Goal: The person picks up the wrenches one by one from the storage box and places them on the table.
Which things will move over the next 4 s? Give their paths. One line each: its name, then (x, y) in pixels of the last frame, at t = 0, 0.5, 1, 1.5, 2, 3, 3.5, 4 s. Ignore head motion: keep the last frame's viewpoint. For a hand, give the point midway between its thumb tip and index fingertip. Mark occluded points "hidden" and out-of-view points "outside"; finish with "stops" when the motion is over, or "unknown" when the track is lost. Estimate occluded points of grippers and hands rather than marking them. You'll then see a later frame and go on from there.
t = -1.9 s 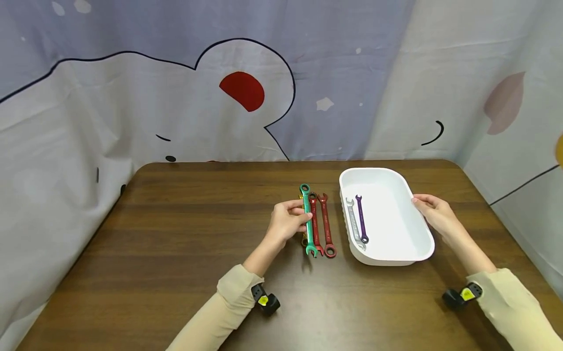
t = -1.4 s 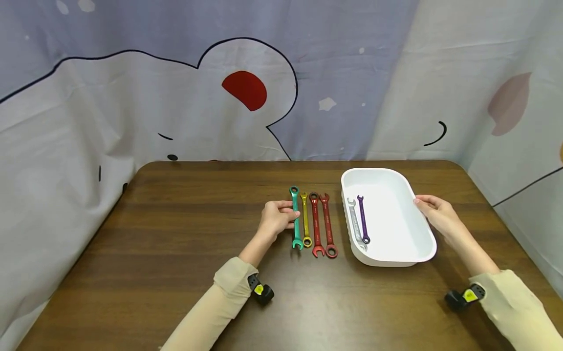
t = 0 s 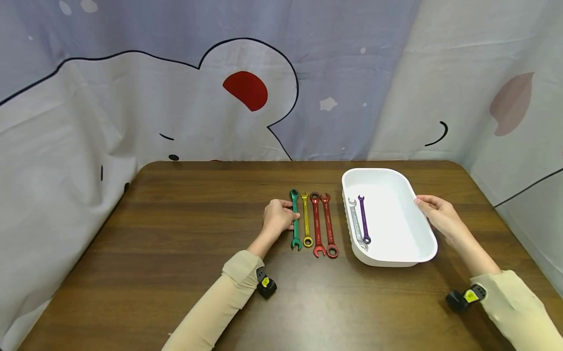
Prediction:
left hand: (294, 208) (294, 209) (294, 210) (293, 210) (294, 207) (319, 203) (336, 205) unknown

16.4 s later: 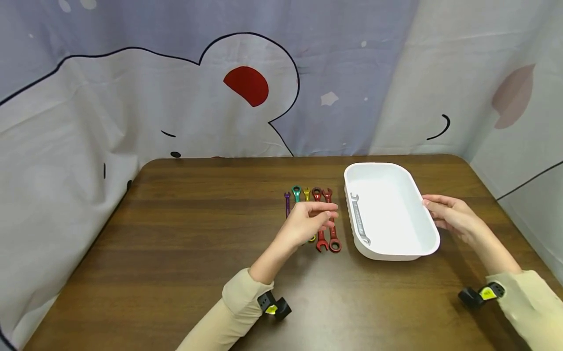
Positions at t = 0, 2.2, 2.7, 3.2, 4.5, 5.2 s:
silver open-end wrench: (359, 217) (359, 217) (361, 218) (364, 218) (370, 220) (378, 217)

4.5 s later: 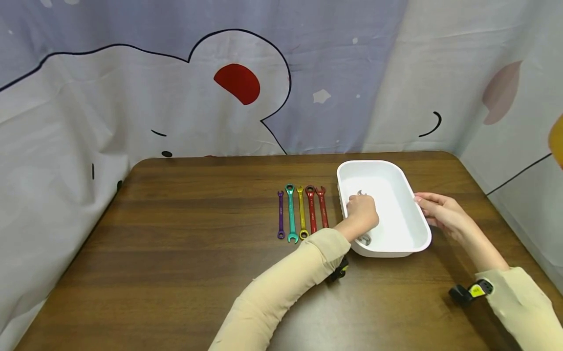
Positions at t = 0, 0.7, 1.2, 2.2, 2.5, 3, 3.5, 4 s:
silver open-end wrench: (363, 217) (371, 215) (379, 207) (335, 219) (311, 219) (278, 211) (267, 213) hidden
left hand: (364, 210) (370, 213) (374, 199) (333, 208) (311, 210) (278, 204) (266, 208) unknown

